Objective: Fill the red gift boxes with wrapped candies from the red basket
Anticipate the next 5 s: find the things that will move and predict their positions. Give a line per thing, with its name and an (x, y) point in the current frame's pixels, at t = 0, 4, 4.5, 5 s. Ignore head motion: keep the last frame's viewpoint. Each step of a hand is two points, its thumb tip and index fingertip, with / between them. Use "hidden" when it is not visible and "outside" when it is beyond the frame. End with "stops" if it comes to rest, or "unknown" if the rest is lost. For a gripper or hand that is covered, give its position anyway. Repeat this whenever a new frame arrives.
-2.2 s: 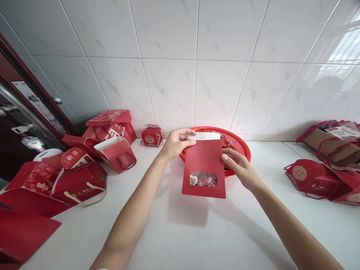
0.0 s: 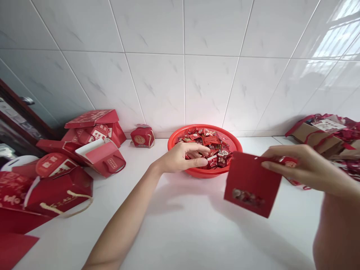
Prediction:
red gift box with oval window: (253, 184) (314, 169) stops
right hand: (259, 162)/(261, 168) (236, 173)/(229, 172) (235, 177)/(230, 178) (231, 177)/(225, 178)

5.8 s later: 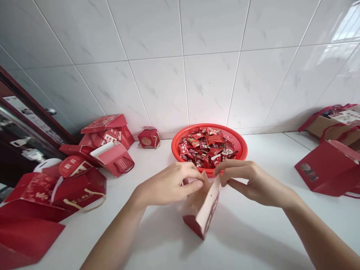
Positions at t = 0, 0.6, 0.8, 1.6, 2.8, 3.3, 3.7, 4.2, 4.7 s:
white and red cartoon couple gift box: (202, 208) (199, 211) (192, 197) (195, 195) (197, 191) stops
left hand: (201, 182)/(207, 187) (186, 185)/(185, 199) (180, 185)/(181, 199) (184, 184)/(188, 185) unknown
right hand: (223, 177)/(221, 191) (206, 197)/(199, 178) (196, 210)/(190, 198) (208, 200)/(207, 207) (218, 155)/(214, 155) (221, 158)/(218, 160) (222, 147)/(223, 150) (223, 145)/(224, 147) (223, 144)/(224, 146)

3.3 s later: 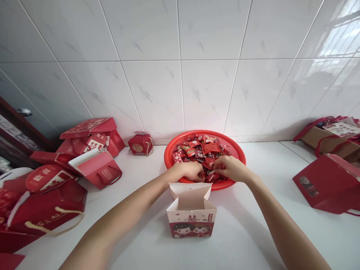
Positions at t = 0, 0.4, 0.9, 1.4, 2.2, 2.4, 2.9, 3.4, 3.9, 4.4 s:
left hand: (200, 184)/(197, 182) (204, 162)/(198, 163) (197, 171)/(201, 170) (196, 181)/(199, 182) (210, 160)/(209, 162) (211, 161)/(210, 163) (180, 157)/(180, 157) (192, 156)/(191, 156) (183, 159)/(187, 159) (183, 158)/(189, 157)
right hand: (218, 170)/(215, 172) (220, 158)/(221, 162) (221, 156)/(222, 158) (221, 155)/(223, 157) (212, 155)/(216, 157) (210, 158)/(216, 162) (213, 156)/(219, 161) (214, 153)/(217, 157) stops

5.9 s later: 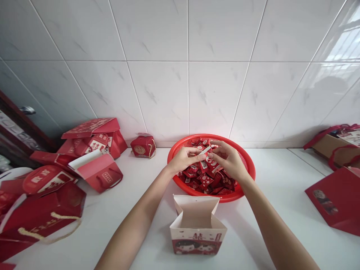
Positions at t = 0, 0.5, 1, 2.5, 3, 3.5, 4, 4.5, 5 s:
bunch of red and polka-dot wrapped candies: (205, 156) (195, 147) (195, 147) (207, 155) (199, 147) stops
left hand: (210, 156)/(210, 155) (194, 141)/(192, 144) (195, 141)/(193, 145) (204, 151)/(206, 150) (195, 142)/(194, 146) stops
right hand: (208, 152)/(208, 144) (212, 188)/(199, 181) (209, 169)/(202, 171) (215, 149)/(221, 151) (216, 152)/(213, 154) (219, 173)/(213, 167) (219, 179)/(209, 175) (222, 183)/(211, 193) (210, 165)/(212, 166)

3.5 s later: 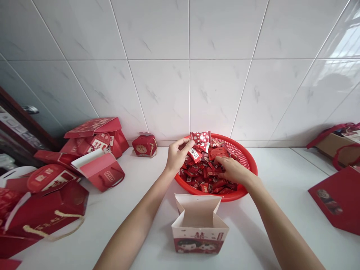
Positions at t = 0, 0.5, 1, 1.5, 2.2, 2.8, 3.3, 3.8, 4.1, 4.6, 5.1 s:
bunch of red and polka-dot wrapped candies: (199, 146) (199, 145) (199, 146) (199, 146) (198, 145) (193, 139) (199, 142) (214, 158) (216, 161) (213, 162) (211, 161)
dark red candy packet with gold print: hidden hidden hidden (212, 162) (218, 154) (235, 141) (234, 140) (228, 141) (226, 142) (221, 142) (218, 140)
left hand: (197, 141)/(194, 144) (197, 141)/(194, 144) (197, 142)/(195, 145) (196, 141)/(194, 145) (196, 140)/(194, 144) (190, 137)/(188, 141) (197, 140)/(193, 143) (213, 155)/(209, 159) (216, 157)/(208, 164) (211, 151)/(198, 164) (209, 151)/(200, 166)
right hand: (220, 172)/(214, 166) (220, 178)/(210, 174) (223, 182)/(212, 192) (211, 164)/(213, 165) (220, 152)/(221, 151) (238, 137)/(242, 140) (235, 139)/(235, 140) (227, 139)/(225, 138) (224, 141)/(222, 141) (225, 140)/(221, 147) (220, 146)/(213, 143)

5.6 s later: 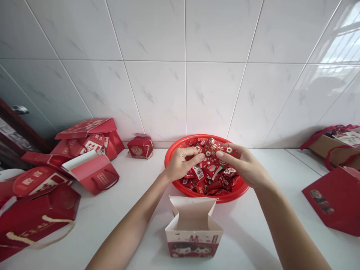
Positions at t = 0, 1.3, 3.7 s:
bunch of red and polka-dot wrapped candies: (206, 164) (149, 177) (194, 262)
dark red candy packet with gold print: (219, 147) (189, 208) (197, 227)
left hand: (207, 154)/(195, 167) (140, 164)/(131, 175) (188, 252)/outside
right hand: (216, 152)/(212, 150) (197, 207)/(193, 213) (210, 206)/(195, 213)

